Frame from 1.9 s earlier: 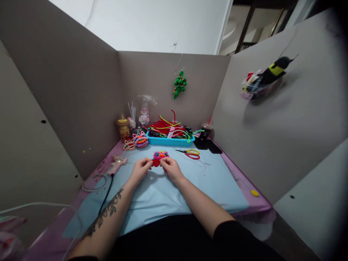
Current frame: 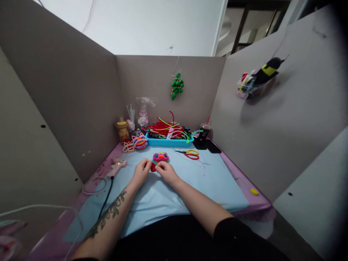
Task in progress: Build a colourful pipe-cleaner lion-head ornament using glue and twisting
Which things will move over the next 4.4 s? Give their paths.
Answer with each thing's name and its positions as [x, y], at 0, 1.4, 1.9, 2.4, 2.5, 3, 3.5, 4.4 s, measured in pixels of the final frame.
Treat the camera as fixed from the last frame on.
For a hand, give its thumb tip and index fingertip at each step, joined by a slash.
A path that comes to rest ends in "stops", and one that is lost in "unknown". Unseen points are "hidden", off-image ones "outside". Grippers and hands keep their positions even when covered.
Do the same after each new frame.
small red pipe-cleaner piece: [153, 167] [157, 148] [154, 150] [155, 150] [156, 152] [157, 153] [157, 153] [147, 147]
left hand: [152, 162]/[152, 168] [155, 145]/[155, 147] [154, 148]/[153, 150] [155, 149]/[153, 152] [155, 149]/[153, 152] [157, 149]/[157, 153] [158, 152]/[157, 154] [146, 146]/[145, 149]
right hand: [155, 167]/[157, 170] [174, 155]/[171, 157] unknown

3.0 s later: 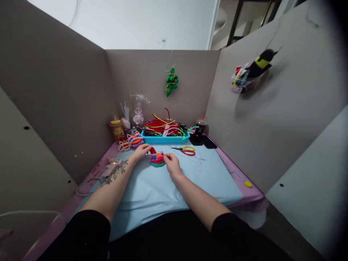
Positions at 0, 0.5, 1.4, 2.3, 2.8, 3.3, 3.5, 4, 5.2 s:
small red pipe-cleaner piece: [153, 151] [153, 151] [142, 146] [132, 148] [132, 149] [134, 150] [136, 150] stops
left hand: [152, 147]/[153, 151] [154, 150]/[153, 152] [141, 145]/[141, 147] [131, 149]/[132, 148] [132, 150]/[131, 149] [133, 152]/[133, 149] [135, 151]/[135, 148] stops
right hand: [164, 156]/[164, 157] [171, 152]/[170, 153] [176, 145]/[176, 145] [151, 130]/[150, 130] [155, 133]/[152, 131] [161, 120]/[158, 119] [166, 115]/[163, 115] [149, 129]/[148, 130] [127, 124]/[121, 122]

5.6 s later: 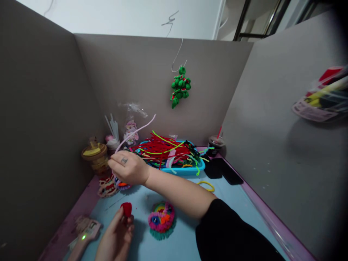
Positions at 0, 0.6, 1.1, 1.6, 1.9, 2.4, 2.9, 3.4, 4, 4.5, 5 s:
small red pipe-cleaner piece: [126, 210] [134, 210] [148, 236] [150, 226] [150, 231] [150, 228] [145, 223] [142, 223] [141, 220] [142, 219] [142, 216]
light pink pipe cleaner: [134, 133] [157, 168] [151, 193] [133, 207] [130, 215] [131, 220] [134, 219] [148, 213] [148, 212] stops
left hand: [125, 211]/[126, 208] [135, 207]/[132, 204] [148, 239]/[146, 229] [150, 227]/[150, 217] [152, 233]/[152, 220] [151, 230]/[150, 220] [146, 226]/[145, 215] [143, 226]/[143, 214] [142, 222]/[143, 211] [143, 222]/[143, 211] [142, 218]/[141, 209]
right hand: [113, 168]/[109, 167] [158, 180]/[165, 167] [163, 250]/[163, 243] [174, 236]/[169, 237] [178, 229]/[172, 228] [182, 218]/[178, 216] [183, 215]/[179, 213] [183, 212]/[178, 210] stops

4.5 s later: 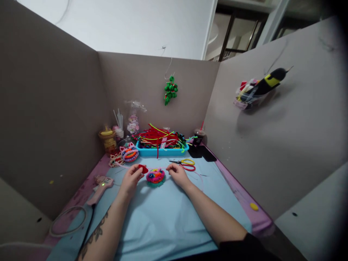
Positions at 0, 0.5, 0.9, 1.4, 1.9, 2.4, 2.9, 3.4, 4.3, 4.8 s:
small red pipe-cleaner piece: [143, 169] [143, 169] [141, 170] [139, 169] [148, 174] [155, 181] [157, 175] [157, 175] [154, 173] [156, 177]
light pink pipe cleaner: [147, 168] [148, 167] [150, 168] [165, 156] [172, 167] [187, 196] [186, 194] [186, 194] [187, 196] [192, 198]
left hand: [144, 168]/[144, 167] [143, 167]/[142, 167] [141, 168]/[140, 167] [138, 171]/[136, 169] [149, 174]/[147, 171] [156, 178]/[153, 175] [158, 179]/[156, 172] [158, 180]/[158, 172] [151, 176]/[152, 170] [153, 179]/[155, 174]
right hand: [170, 172]/[167, 171] [170, 171]/[167, 170] [168, 169]/[169, 168] [192, 157]/[190, 155] [177, 170]/[170, 169] [160, 177]/[157, 177] [159, 178]/[158, 180] [159, 178]/[158, 180] [158, 179]/[157, 180] [157, 183]/[155, 174]

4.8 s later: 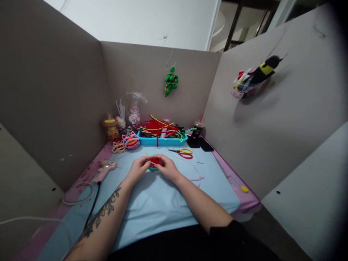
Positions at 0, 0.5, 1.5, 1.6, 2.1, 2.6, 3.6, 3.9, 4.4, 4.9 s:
light pink pipe cleaner: [187, 178] [183, 169] [184, 171] [184, 171] [185, 172] [185, 173] [185, 173] [185, 170] [183, 166] [179, 163]
left hand: [151, 162]/[154, 158] [156, 161]/[156, 159] [154, 161]/[152, 167] [154, 162]/[153, 168] [155, 162]/[154, 165] [154, 162]/[153, 161] [151, 161]/[152, 157] [153, 165]/[155, 161] [156, 171]/[159, 168] [158, 167]/[159, 163]
right hand: [156, 165]/[153, 158] [156, 161]/[158, 156] [158, 164]/[155, 165] [157, 164]/[155, 165] [156, 166]/[155, 160] [155, 165]/[152, 159] [156, 165]/[155, 161] [161, 162]/[159, 163] [159, 163]/[157, 162] [161, 162]/[162, 165]

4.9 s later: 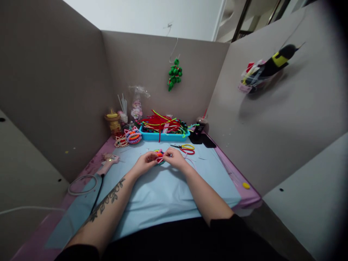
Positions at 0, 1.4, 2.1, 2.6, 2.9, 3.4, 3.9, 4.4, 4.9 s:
small red pipe-cleaner piece: [159, 157] [157, 158] [137, 148] [138, 151] stops
light pink pipe cleaner: [181, 158] [183, 158] [183, 158] [184, 159] [184, 160] [185, 162] [184, 162] [182, 163] [183, 166]
left hand: [160, 161]/[160, 158] [157, 157]/[160, 154] [137, 150]/[136, 146] [151, 153]/[153, 151] [158, 156]/[159, 155] [158, 157]/[159, 158] [159, 157]/[158, 161] [155, 155]/[158, 156] [157, 157]/[160, 158]
right hand: [163, 157]/[163, 160] [162, 155]/[162, 156] [165, 153]/[164, 155] [161, 157]/[159, 159] [160, 156]/[157, 157] [161, 156]/[158, 157] [161, 156]/[158, 157] [157, 158]/[155, 160] [161, 156]/[158, 157]

